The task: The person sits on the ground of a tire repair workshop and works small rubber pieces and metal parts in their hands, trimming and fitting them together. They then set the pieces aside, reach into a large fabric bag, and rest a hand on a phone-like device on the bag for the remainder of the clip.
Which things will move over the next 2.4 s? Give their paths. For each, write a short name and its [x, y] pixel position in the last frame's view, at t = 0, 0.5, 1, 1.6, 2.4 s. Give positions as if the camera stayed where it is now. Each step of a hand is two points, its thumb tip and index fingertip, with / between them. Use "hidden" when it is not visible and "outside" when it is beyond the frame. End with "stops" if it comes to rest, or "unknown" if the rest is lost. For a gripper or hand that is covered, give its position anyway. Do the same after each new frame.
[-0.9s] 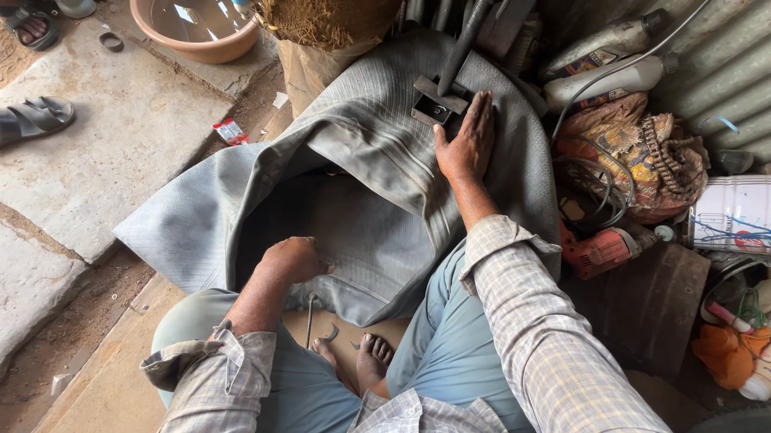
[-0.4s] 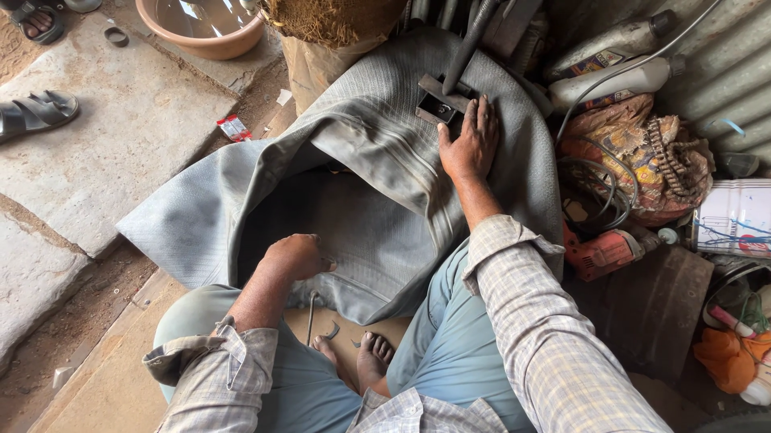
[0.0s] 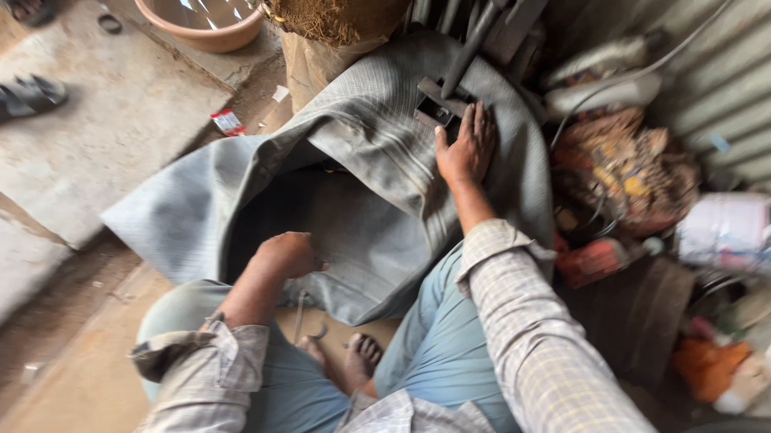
left hand: [325, 267]/[309, 238] [325, 270]/[309, 259] [341, 265]/[329, 257] [345, 259]/[334, 253] [346, 260]/[334, 254]
right hand: [439, 128]/[476, 102] [435, 131]/[462, 99] [451, 131]/[470, 104] [461, 127]/[475, 118] [445, 126]/[487, 103]

